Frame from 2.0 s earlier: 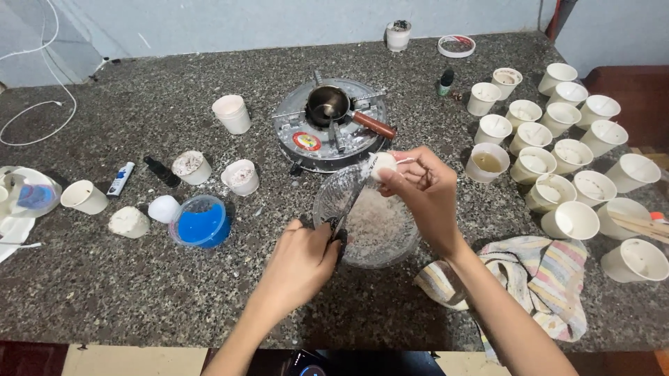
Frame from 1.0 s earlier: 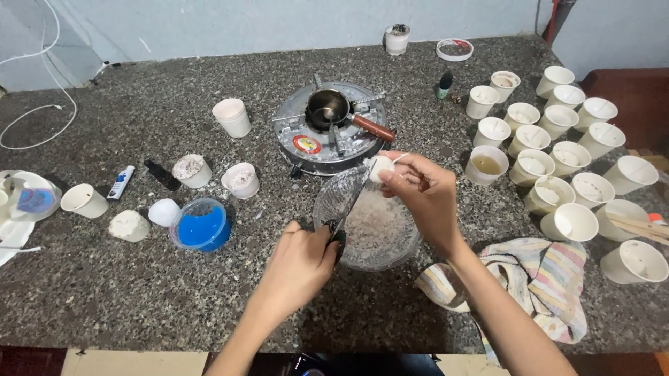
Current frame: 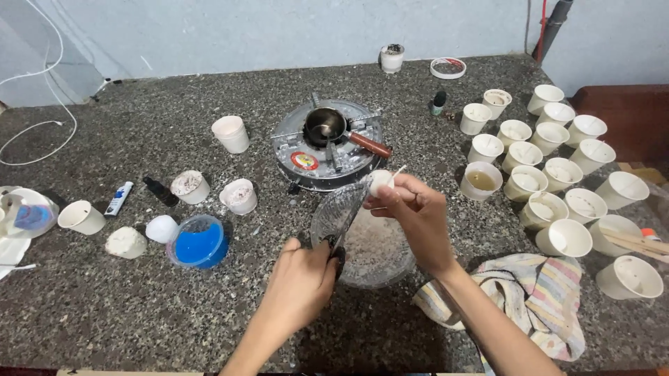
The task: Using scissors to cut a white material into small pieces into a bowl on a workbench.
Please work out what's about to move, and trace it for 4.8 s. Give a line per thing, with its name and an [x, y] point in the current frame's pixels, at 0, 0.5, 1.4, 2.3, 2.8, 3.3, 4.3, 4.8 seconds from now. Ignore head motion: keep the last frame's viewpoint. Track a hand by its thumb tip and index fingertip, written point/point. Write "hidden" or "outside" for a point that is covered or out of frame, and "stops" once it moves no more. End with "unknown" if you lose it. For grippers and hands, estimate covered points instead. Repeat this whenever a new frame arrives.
small white wax candle with wick: [380, 183] [371, 195] [374, 191] stops
right hand: [379, 192]/[371, 186] [368, 202]/[367, 198] [374, 196]/[376, 189] [369, 202]/[364, 191] [377, 196]/[370, 189] [371, 202]/[375, 195] [378, 193]/[380, 174] [376, 193]/[375, 176]

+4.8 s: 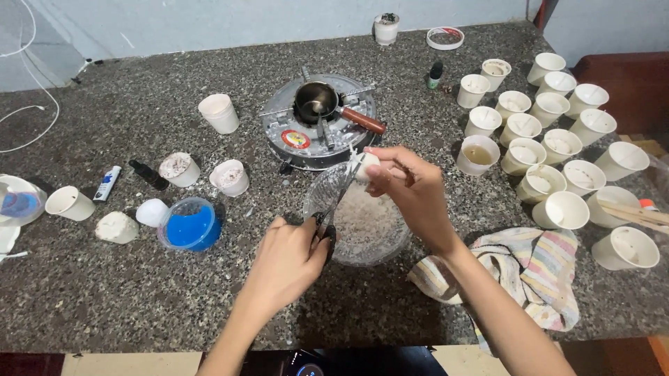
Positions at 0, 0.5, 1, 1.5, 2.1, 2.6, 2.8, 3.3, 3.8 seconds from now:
right hand: [366, 168]/[366, 151] [369, 166]/[369, 153] [360, 178]/[362, 162] [357, 180]/[357, 165] [357, 179]/[356, 167] [358, 180]/[355, 166] [362, 177]/[358, 163] [368, 173]/[364, 173] [369, 170]/[370, 148]

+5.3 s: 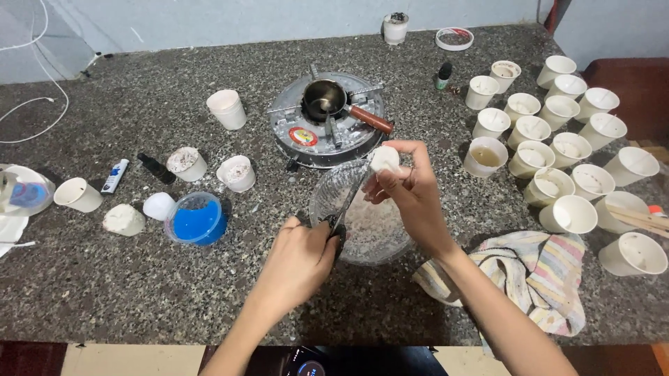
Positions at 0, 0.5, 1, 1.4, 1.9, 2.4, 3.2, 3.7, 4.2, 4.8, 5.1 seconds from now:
small white wax candle with wick: [385, 160] [380, 171] [383, 168] [377, 173] [381, 168] [378, 175] [378, 171] [378, 169] [368, 171] [376, 165] [374, 171]
left hand: [337, 239]/[319, 261] [342, 246]/[325, 259] [338, 241]/[323, 266] [339, 244]/[322, 267] [339, 245]/[319, 266] [341, 254]/[333, 255] [336, 252]/[328, 258] [334, 244]/[327, 250] [333, 244]/[324, 252] [331, 244]/[324, 262] [334, 249]/[324, 259]
right hand: [380, 168]/[383, 152] [379, 181]/[381, 167] [376, 178]/[394, 165] [377, 182]/[379, 175] [379, 177]/[389, 168] [386, 171]/[377, 166] [385, 171]/[380, 162] [385, 169]/[378, 157] [370, 178]/[366, 159] [376, 173]/[375, 155] [377, 177]/[369, 161]

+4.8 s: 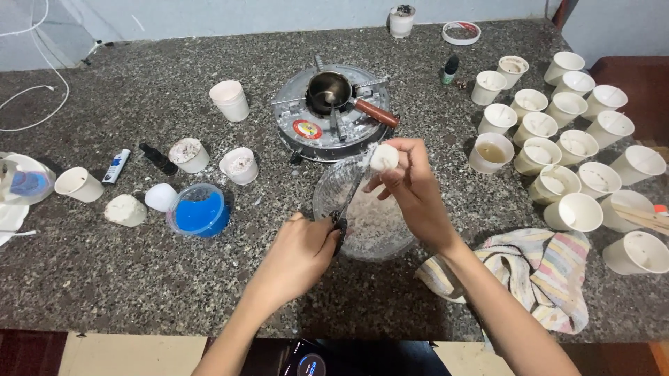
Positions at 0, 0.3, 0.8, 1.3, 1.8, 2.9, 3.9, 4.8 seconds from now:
left hand: [336, 237]/[328, 255] [339, 243]/[328, 252] [338, 242]/[332, 255] [339, 241]/[336, 250] [344, 244]/[338, 235] [344, 245]/[340, 237] [342, 238]/[336, 231] [341, 237]/[335, 231]
right hand: [384, 166]/[383, 147] [385, 170]/[376, 153] [391, 162]/[380, 148] [404, 158]/[393, 143] [402, 161]/[389, 158] [412, 154]/[394, 150] [404, 158]/[384, 144] [400, 157]/[384, 142]

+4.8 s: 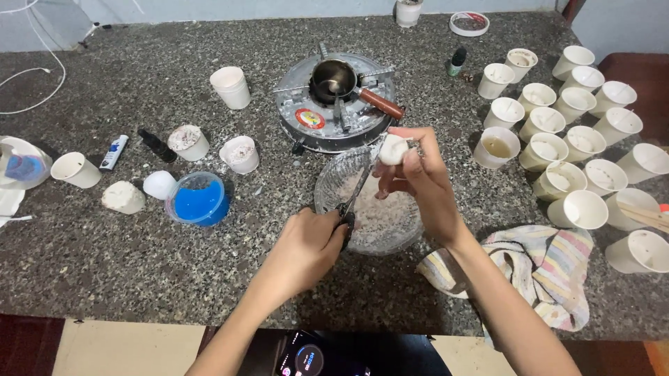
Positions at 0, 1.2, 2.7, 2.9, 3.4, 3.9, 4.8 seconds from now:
right hand: [410, 149]/[392, 134] [392, 158]/[389, 134] stops

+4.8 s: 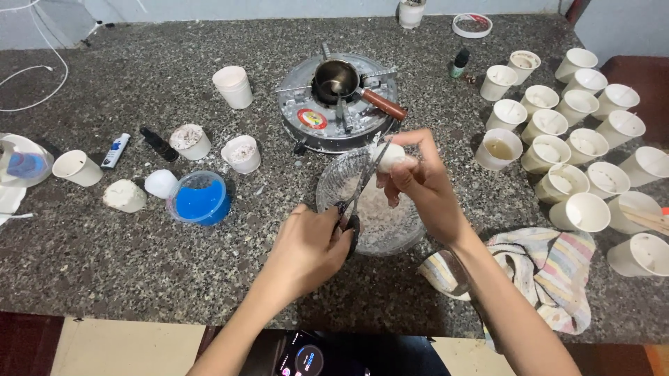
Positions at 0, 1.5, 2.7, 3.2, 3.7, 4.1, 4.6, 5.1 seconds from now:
right hand: [396, 161]/[392, 140] [395, 163]/[401, 142] [394, 161]/[391, 135] [397, 162]/[403, 138] [392, 167]/[403, 148] [393, 166]/[402, 145] [395, 164]/[410, 143] [393, 160]/[415, 141]

